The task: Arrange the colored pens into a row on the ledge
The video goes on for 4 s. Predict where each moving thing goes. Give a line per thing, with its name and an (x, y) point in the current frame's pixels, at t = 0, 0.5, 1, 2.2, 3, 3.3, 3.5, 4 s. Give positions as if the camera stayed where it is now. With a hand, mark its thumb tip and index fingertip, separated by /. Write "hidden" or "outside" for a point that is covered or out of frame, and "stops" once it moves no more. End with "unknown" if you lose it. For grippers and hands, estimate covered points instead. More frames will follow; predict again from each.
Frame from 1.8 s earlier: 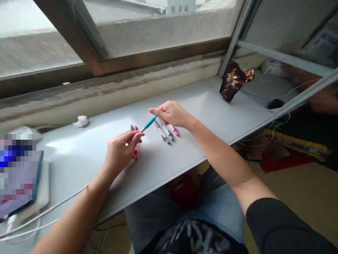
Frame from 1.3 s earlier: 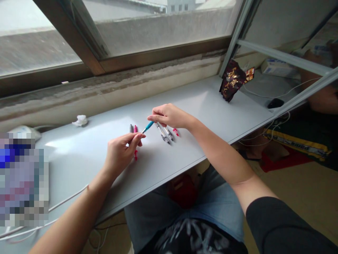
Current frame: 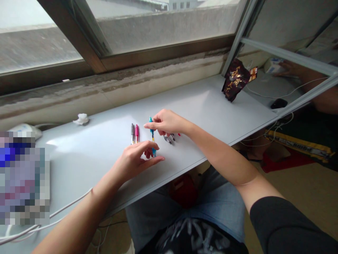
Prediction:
teal pen: (153, 138) (153, 137) (153, 138) (162, 139) (166, 137) stops
pink pen: (137, 138) (137, 138) (137, 138) (139, 141) (151, 133) (149, 132) (150, 134) (144, 130)
left hand: (163, 157)/(158, 152) (163, 156)/(157, 151) (163, 157)/(156, 152) (143, 139)/(135, 144) (151, 142)/(149, 141) (148, 137)/(142, 153) (144, 136)/(139, 156) (140, 135)/(142, 145)
right hand: (143, 129)/(157, 131) (143, 127)/(157, 131) (143, 129)/(157, 131) (154, 134)/(154, 131) (142, 126)/(160, 127) (141, 121)/(160, 124) (143, 128)/(160, 127) (147, 122)/(158, 128)

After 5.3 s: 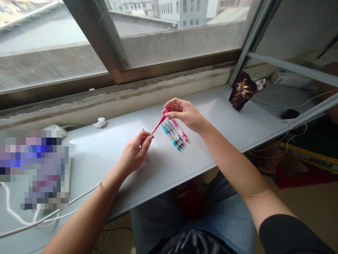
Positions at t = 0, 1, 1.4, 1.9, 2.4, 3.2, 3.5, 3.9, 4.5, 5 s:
pink pen: (154, 131) (154, 134) (152, 132) (153, 134) (152, 134) (162, 141) (162, 141) (162, 140) (171, 130) (183, 131)
gray pen: (144, 131) (144, 131) (144, 131) (144, 131) (144, 131) (144, 131) (144, 131) (144, 131) (144, 131) (145, 142)
left hand: (151, 138)/(152, 141) (152, 138)/(152, 140) (150, 136)/(152, 139) (150, 138)/(152, 141) (151, 138)/(152, 140) (170, 161)/(166, 160) (169, 159)/(166, 159) (169, 159)/(167, 157) (168, 156)/(168, 138) (146, 146)/(145, 132)
right hand: (164, 116)/(166, 109) (157, 119)/(171, 126) (159, 116)/(169, 126) (159, 124)/(172, 131) (156, 122)/(176, 129) (155, 127)/(163, 135) (155, 127)/(164, 134) (156, 127)/(165, 133) (164, 115)/(171, 124) (169, 121)/(175, 124)

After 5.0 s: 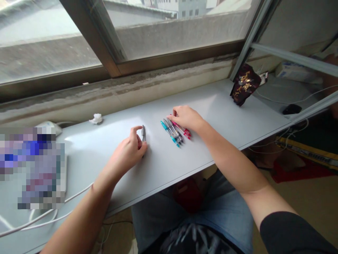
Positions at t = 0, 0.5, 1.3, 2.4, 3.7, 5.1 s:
pink pen: (182, 127) (186, 136) stops
gray pen: (144, 138) (159, 134) (157, 133) (152, 129) (151, 131) (162, 139)
left hand: (145, 142)/(143, 129) (157, 147)/(156, 135) (152, 136)/(156, 147) (150, 135)/(154, 135) (151, 136)/(153, 135) (169, 162)/(169, 150)
right hand: (168, 117)/(174, 120) (146, 132)/(169, 133) (158, 139)/(165, 133) (158, 116)/(158, 114) (156, 116)/(168, 125) (156, 121)/(165, 129)

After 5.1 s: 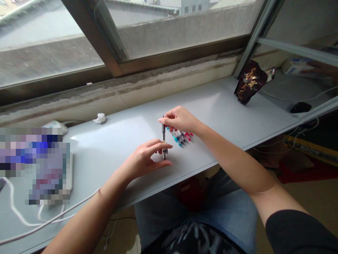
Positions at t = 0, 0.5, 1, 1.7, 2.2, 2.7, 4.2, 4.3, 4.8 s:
teal pen: (175, 138) (175, 138) (175, 138) (175, 138) (175, 138) (175, 138) (175, 138) (175, 138) (158, 137)
pink pen: (189, 133) (189, 133) (189, 133) (189, 133) (189, 133) (189, 133) (189, 133) (184, 127) (174, 135)
gray pen: (164, 138) (163, 141) (163, 140) (163, 139) (164, 137) (166, 138) (162, 137) (162, 136) (154, 134)
gray pen: (178, 137) (178, 137) (178, 137) (178, 137) (178, 137) (178, 137) (178, 137) (178, 137) (163, 136)
gray pen: (181, 135) (181, 135) (181, 135) (181, 135) (181, 135) (181, 135) (181, 135) (181, 135) (166, 134)
pink pen: (186, 135) (186, 135) (186, 135) (186, 135) (186, 135) (186, 135) (186, 135) (186, 135) (169, 136)
left hand: (172, 162)/(172, 150) (173, 160)/(172, 154) (172, 158)/(171, 153) (172, 158)/(170, 152) (169, 155)/(169, 152) (171, 158)/(169, 152) (170, 152)/(168, 147) (170, 151)/(168, 146) (167, 147)/(168, 141)
right hand: (158, 120)/(168, 128) (159, 124)/(167, 132) (160, 124)/(167, 131) (159, 123)/(166, 131) (160, 123)/(167, 131) (160, 122)/(167, 130) (182, 120)/(184, 120) (181, 124)/(182, 123) (170, 133)/(172, 131)

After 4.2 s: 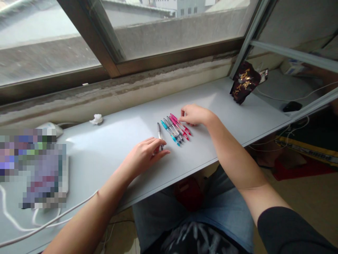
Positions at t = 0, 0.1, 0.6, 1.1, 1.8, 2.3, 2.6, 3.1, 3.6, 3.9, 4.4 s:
teal pen: (171, 133) (171, 133) (157, 137) (155, 136) (150, 145) stops
pink pen: (183, 126) (182, 127) (173, 135) (170, 132) (167, 130) (161, 126) (157, 126) (160, 127) (155, 126) (154, 126) (158, 124)
gray pen: (160, 136) (160, 135) (153, 134) (151, 133) (146, 148) stops
gray pen: (173, 131) (173, 131) (161, 136) (159, 135) (153, 140) stops
gray pen: (175, 128) (175, 128) (164, 134) (162, 134) (156, 137) stops
pink pen: (179, 128) (179, 128) (167, 136) (166, 137) (160, 136) stops
left hand: (168, 152)/(166, 147) (168, 151)/(166, 146) (165, 147)/(166, 141) (168, 150)/(171, 142) (165, 145)/(164, 143) (158, 138)/(155, 139) (152, 134)/(154, 131) (151, 134)/(155, 140) (147, 132)/(151, 137) (148, 132)/(151, 135) (154, 138)/(156, 138)
right hand: (179, 120)/(181, 120) (178, 124)/(180, 123) (168, 133)/(169, 131) (167, 134)/(163, 124) (164, 131)/(164, 124) (150, 123)/(165, 127) (155, 116)/(172, 124) (161, 130)/(169, 126) (162, 125)/(165, 120) (165, 122)/(165, 114) (166, 110)/(166, 102)

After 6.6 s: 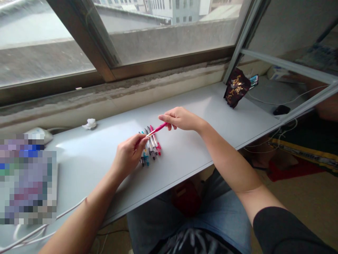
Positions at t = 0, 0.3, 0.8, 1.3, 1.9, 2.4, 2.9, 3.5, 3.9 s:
pink pen: (152, 133) (150, 134) (150, 135) (161, 137) (163, 139) (162, 137) (162, 138) stops
left hand: (147, 139)/(148, 141) (145, 138)/(148, 141) (147, 141)/(148, 136) (162, 158)/(164, 153) (163, 159)/(169, 156) (163, 156)/(169, 154) (164, 156)/(169, 154) (166, 156)/(170, 153) (168, 159)/(173, 157)
right hand: (157, 120)/(167, 127) (158, 124)/(169, 131) (156, 121)/(171, 130) (155, 121)/(165, 128) (154, 124)/(166, 129) (155, 123)/(166, 128) (156, 122)/(165, 128) (157, 124)/(165, 129) (156, 127)/(164, 131)

